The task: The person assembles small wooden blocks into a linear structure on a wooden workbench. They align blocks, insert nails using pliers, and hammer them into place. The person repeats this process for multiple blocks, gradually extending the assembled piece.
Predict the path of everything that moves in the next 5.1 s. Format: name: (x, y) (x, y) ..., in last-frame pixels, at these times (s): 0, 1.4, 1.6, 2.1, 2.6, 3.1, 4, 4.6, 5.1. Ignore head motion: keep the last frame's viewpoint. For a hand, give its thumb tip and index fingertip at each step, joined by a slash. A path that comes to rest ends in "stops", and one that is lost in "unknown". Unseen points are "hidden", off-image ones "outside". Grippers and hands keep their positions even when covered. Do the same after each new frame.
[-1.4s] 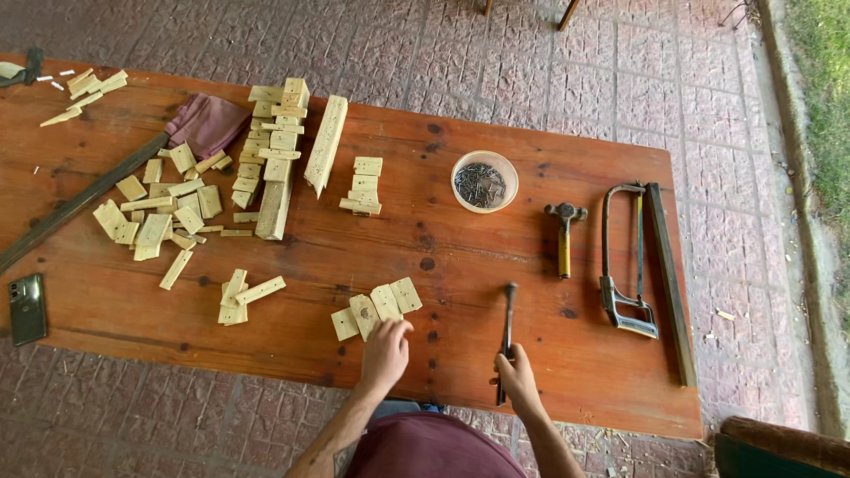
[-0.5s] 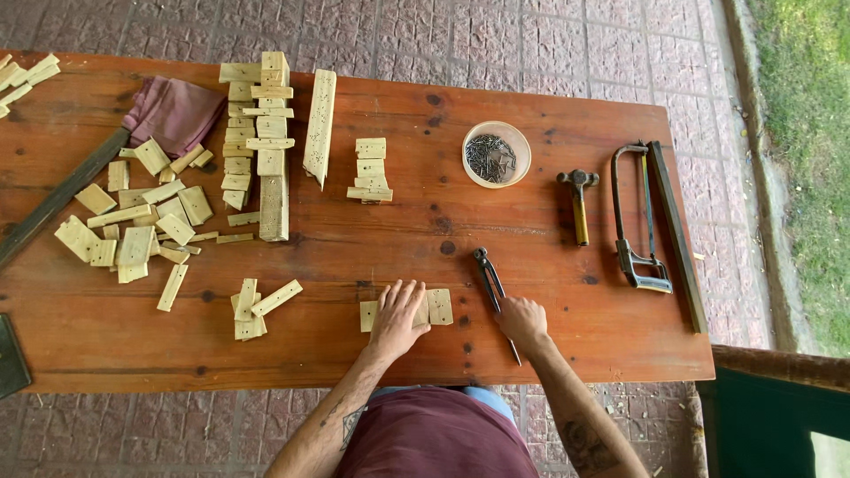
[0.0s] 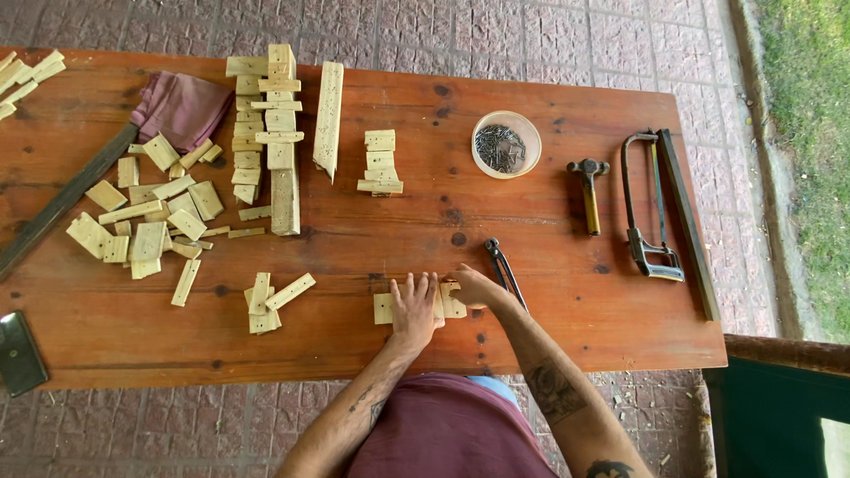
small pale wooden block: (453, 301) (450, 305) (451, 305) (451, 307) (453, 304) (454, 304) (452, 263) (456, 276) (428, 277)
left hand: (443, 326)/(435, 274) (439, 326)/(437, 279) (440, 325)/(439, 277) (439, 326)/(441, 277) (442, 328)/(439, 275) (440, 326)/(438, 276) (439, 325)/(439, 272) (446, 272)/(451, 264) (436, 297)/(424, 260)
right hand: (450, 293)/(443, 278) (446, 298)/(446, 289) (447, 298)/(446, 289) (447, 299)/(446, 291) (457, 290)/(461, 308) (456, 296)/(451, 321) (459, 258)/(459, 282) (473, 280)/(467, 261) (446, 283)/(444, 276)

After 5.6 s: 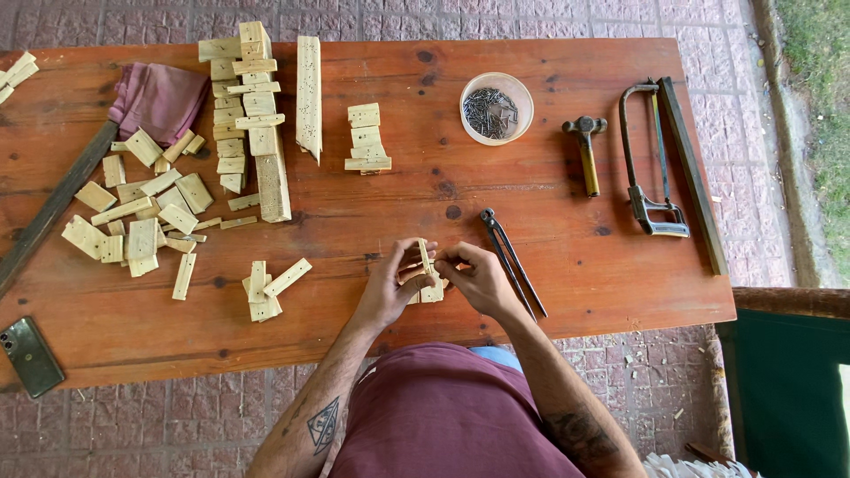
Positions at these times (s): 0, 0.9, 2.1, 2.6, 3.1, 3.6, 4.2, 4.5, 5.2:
small pale wooden block: (426, 260) (428, 262) (522, 233) (473, 280) stops
left hand: (437, 281)/(425, 238) (414, 256)/(418, 248) (327, 249)/(328, 257) (377, 271)/(383, 273) (437, 287)/(435, 289) (439, 264)/(435, 263) (412, 297)/(407, 256) (411, 310)/(407, 255) (411, 313)/(413, 258)
right hand: (437, 264)/(438, 260) (438, 262)/(437, 258) (520, 232)/(517, 219) (470, 282)/(472, 267) (461, 277)/(460, 270) (450, 252)/(453, 240) (434, 240)/(425, 224) (414, 265)/(424, 264) (420, 266)/(424, 262)

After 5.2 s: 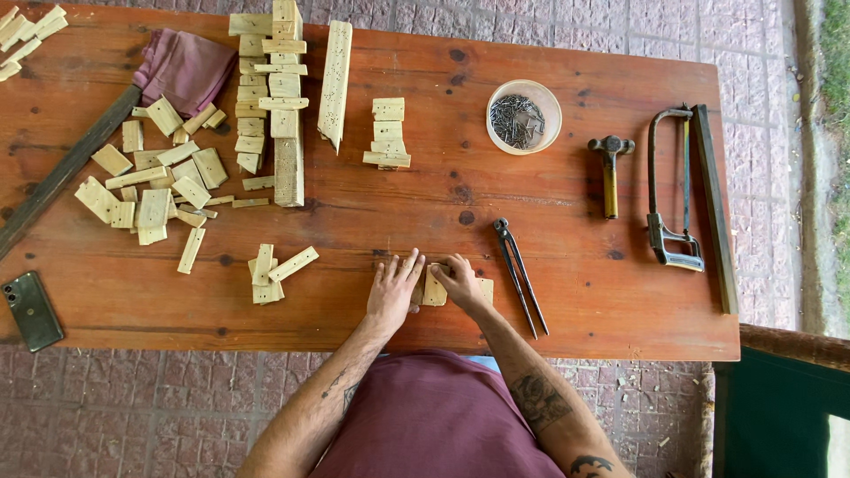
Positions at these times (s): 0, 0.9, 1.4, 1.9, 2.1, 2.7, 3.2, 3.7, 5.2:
black metal pincers: (518, 272) (518, 272) (518, 272) (518, 272) (518, 272) (518, 272) (518, 272) (516, 262) (457, 268)
left hand: (414, 312)/(423, 257) (416, 310)/(422, 256) (420, 311)/(408, 252) (412, 306)/(411, 258) (408, 304)/(411, 260) (416, 309)/(411, 253) (432, 311)/(419, 242) (441, 302)/(431, 251) (442, 302)/(421, 252)
right hand: (429, 266)/(433, 262) (435, 262)/(444, 252) (434, 276)/(439, 287) (436, 274)/(440, 289) (438, 275)/(442, 290) (436, 276)/(444, 290) (446, 283)/(457, 291) (520, 304)/(530, 296) (492, 280)/(488, 281)

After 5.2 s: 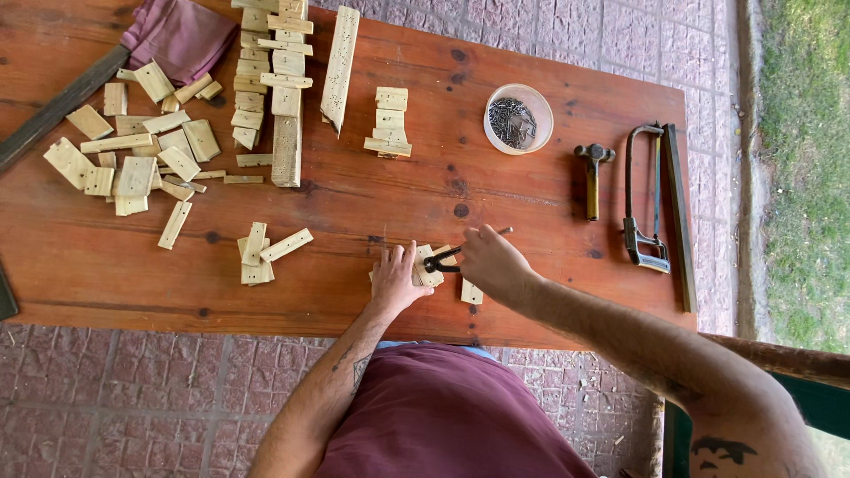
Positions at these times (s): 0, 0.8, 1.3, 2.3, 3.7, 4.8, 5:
black metal pincers: (454, 256) (450, 251) (439, 249) (421, 215) (469, 273) (531, 273) (550, 252)
right hand: (487, 269)/(483, 270) (460, 224)/(456, 226) (429, 224)/(428, 245) (396, 155)/(398, 166) (484, 261)/(482, 283) (587, 253)/(577, 277) (653, 225)/(637, 244)

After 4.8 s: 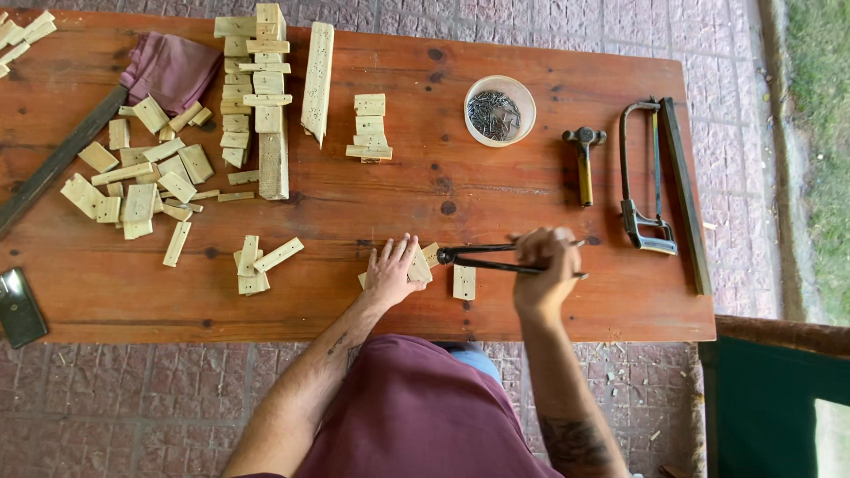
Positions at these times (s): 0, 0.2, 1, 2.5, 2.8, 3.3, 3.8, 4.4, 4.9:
black metal pincers: (502, 258) (519, 236) (535, 65) (543, 198) (548, 254) (544, 244) (506, 225) (503, 226) (498, 224)
small pale wooden block: (464, 281) (464, 281) (464, 281) (464, 281) (475, 280) (478, 281) (255, 249) (250, 256) (240, 260)
small pale wooden block: (420, 266) (419, 266) (424, 264) (477, 268) (475, 276) (486, 279) (253, 243) (246, 251) (237, 257)
left hand: (426, 287)/(416, 236) (427, 289)/(416, 237) (426, 280)/(425, 245) (477, 266)/(483, 261) (480, 271)/(481, 274) (476, 290)/(486, 278) (263, 247)/(250, 242) (262, 251)/(263, 245) (381, 283)/(367, 240)
right hand: (555, 232)/(548, 258) (617, 197)/(604, 218) (578, 22)/(567, 24) (565, 206)/(568, 155) (568, 263)/(572, 222) (556, 252)/(560, 220) (518, 215)/(522, 203) (517, 221)/(517, 205) (494, 216)/(496, 206)

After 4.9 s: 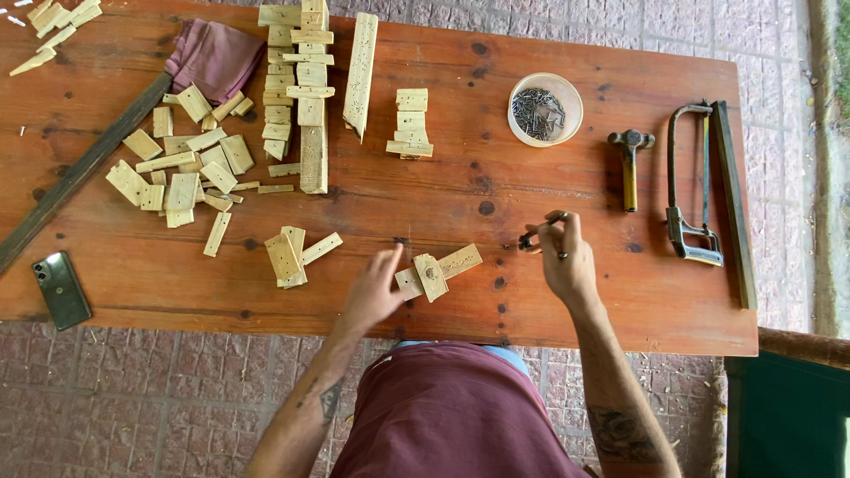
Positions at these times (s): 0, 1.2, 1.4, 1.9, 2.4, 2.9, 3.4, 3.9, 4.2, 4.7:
black metal pincers: (545, 236) (480, 266) (480, 266) (474, 263) (471, 270) (451, 232) (458, 265) (477, 284) (473, 268) (503, 242)
left hand: (416, 287)/(403, 243) (458, 289)/(443, 236) stops
right hand: (541, 229)/(544, 217) (490, 273)/(479, 250) (485, 276)/(477, 249) (477, 270)/(471, 244) (465, 263)/(466, 280) (454, 186)/(451, 221) (452, 250)/(451, 277) (501, 290)/(483, 293) (512, 247)/(488, 265) (519, 202)/(511, 219)

